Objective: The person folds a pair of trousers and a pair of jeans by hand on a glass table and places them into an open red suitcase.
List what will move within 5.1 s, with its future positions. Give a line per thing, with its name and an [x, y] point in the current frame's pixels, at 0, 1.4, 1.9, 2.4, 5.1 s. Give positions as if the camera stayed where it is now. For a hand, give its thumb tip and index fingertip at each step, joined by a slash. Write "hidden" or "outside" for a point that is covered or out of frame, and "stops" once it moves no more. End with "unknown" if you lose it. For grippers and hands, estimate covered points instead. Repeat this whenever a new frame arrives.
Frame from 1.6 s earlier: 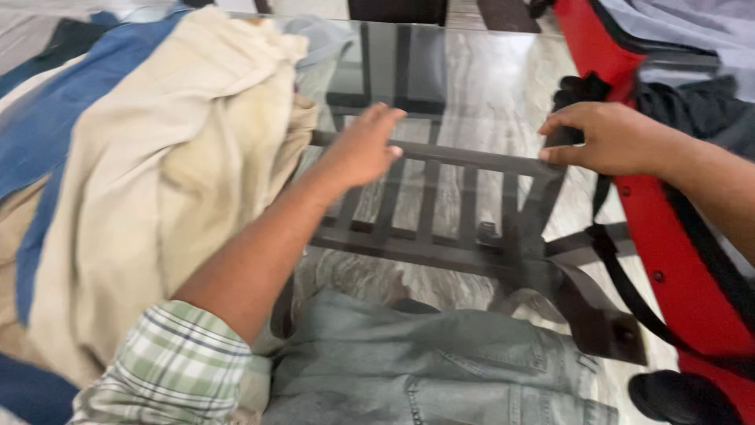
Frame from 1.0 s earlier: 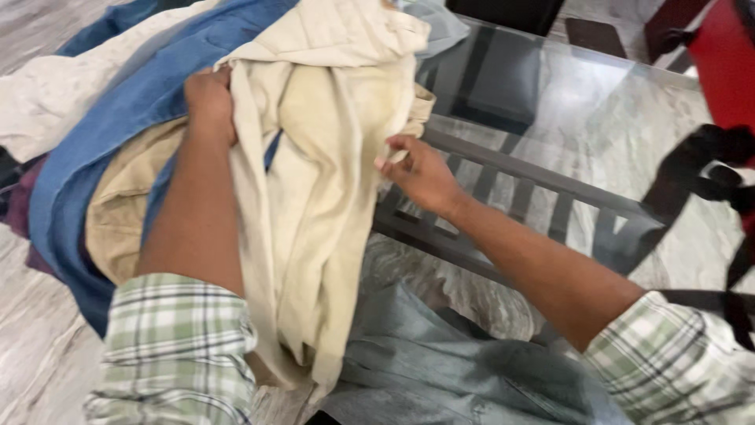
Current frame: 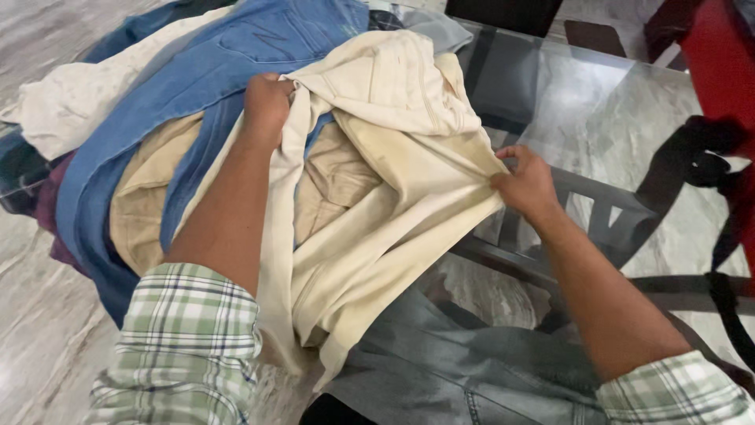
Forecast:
cream trousers: [395, 189] [508, 192] [503, 185] [519, 190] [600, 172]
left hand: [293, 81]/[294, 87] [455, 149]/[460, 122] [424, 120]/[393, 95] [477, 158]/[463, 125] unknown
right hand: [495, 180]/[499, 157] [584, 198]/[585, 167] [549, 201]/[578, 173] [556, 208]/[611, 172] [584, 116]/[611, 105]

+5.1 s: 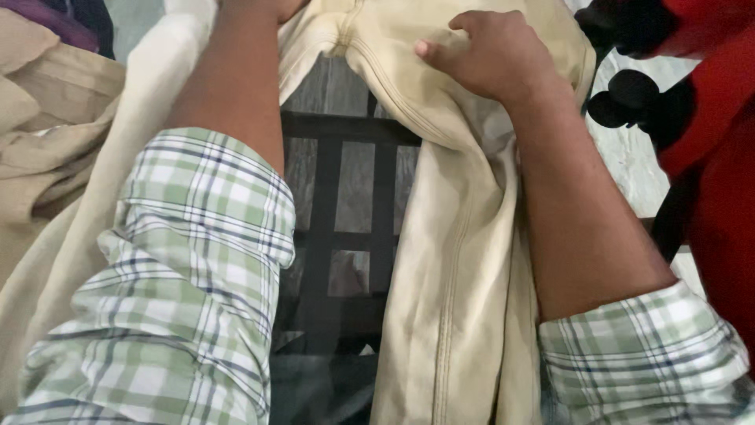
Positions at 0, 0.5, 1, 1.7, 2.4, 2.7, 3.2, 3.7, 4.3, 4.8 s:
cream trousers: [454, 148] [456, 174] [475, 212] [493, 199] [446, 226] [451, 206] [485, 181] [484, 173] [473, 197] [248, 162]
right hand: [422, 57]/[459, 28] [421, 83]/[463, 27] [507, 69]/[507, 60] [523, 298]/[561, 236] [484, 190]/[520, 132] [447, 141]/[490, 82] [476, 78]/[514, 17] [512, 42]/[538, 41] [338, 314]/[352, 243] [340, 362]/[343, 304]

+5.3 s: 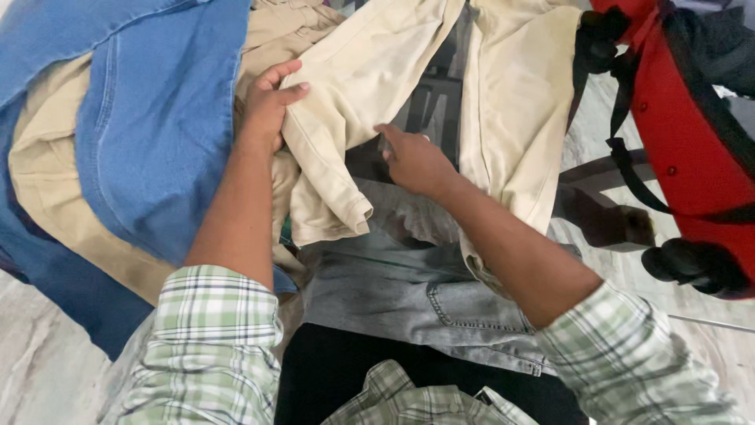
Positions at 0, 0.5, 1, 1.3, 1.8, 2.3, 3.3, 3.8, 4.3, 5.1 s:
cream trousers: [372, 71] [388, 76] [392, 79] [397, 86] [404, 99] [512, 113] [498, 118] [497, 101] [418, 102] [434, 109]
left hand: [309, 93]/[302, 65] [307, 108]/[294, 72] [322, 103]/[318, 89] [314, 101]/[315, 91] [307, 112]/[320, 88] [426, 187]/[417, 142] [451, 69]/[427, 37] [429, 64]/[420, 48] [357, 195]/[352, 173] [340, 209]/[333, 194]
right hand: [384, 158]/[383, 127] [406, 122]/[404, 95] [408, 142]/[406, 95] [414, 139]/[420, 102] [532, 235]/[539, 198] [499, 230]/[530, 186] [495, 85]/[523, 49] [522, 93]/[525, 84] [417, 211]/[423, 180] [501, 270]/[523, 232]

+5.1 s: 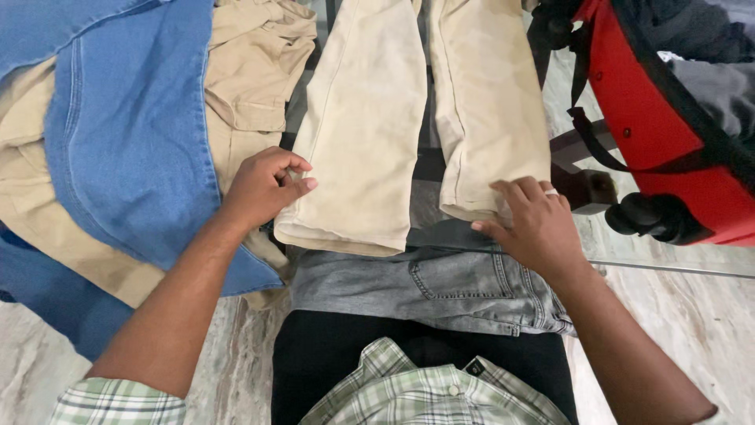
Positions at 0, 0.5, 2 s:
cream trousers: [395, 77] [395, 75] [518, 121]
left hand: [313, 184]/[305, 171] [319, 173]/[296, 136] [528, 7]/[520, 6]
right hand: [472, 227]/[490, 190] [505, 279]/[504, 242] [579, 236]/[560, 246]

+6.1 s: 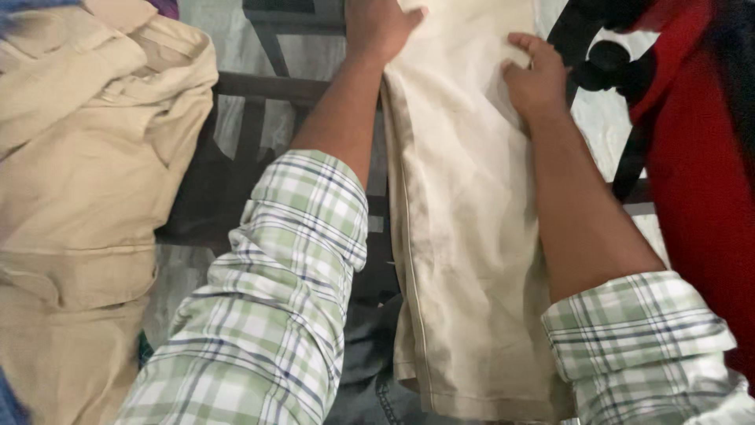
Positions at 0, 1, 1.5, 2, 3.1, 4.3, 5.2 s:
cream trousers: [460, 130] [479, 192] [510, 316] [519, 363] [508, 354] [515, 309] [518, 289]
right hand: [502, 63]/[515, 35] [503, 293]/[549, 245] outside outside outside outside outside/[635, 393]

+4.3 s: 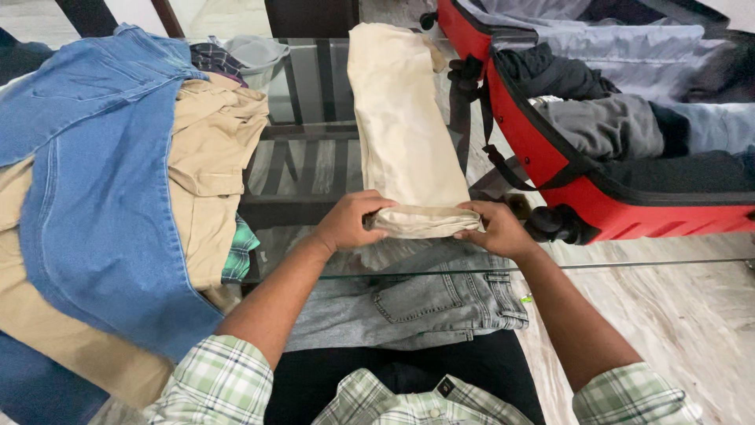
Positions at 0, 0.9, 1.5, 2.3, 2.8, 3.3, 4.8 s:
left hand: [381, 231]/[395, 201] [385, 212]/[381, 197] [375, 211]/[382, 198] [381, 214]/[388, 210] [393, 233]/[387, 209] [382, 212]/[380, 201] [370, 206]/[373, 209]
right hand: [455, 239]/[454, 212] [468, 211]/[478, 183] [463, 215]/[469, 188] [466, 214]/[463, 209] [451, 237]/[458, 206] [463, 215]/[462, 205] [454, 226]/[461, 204]

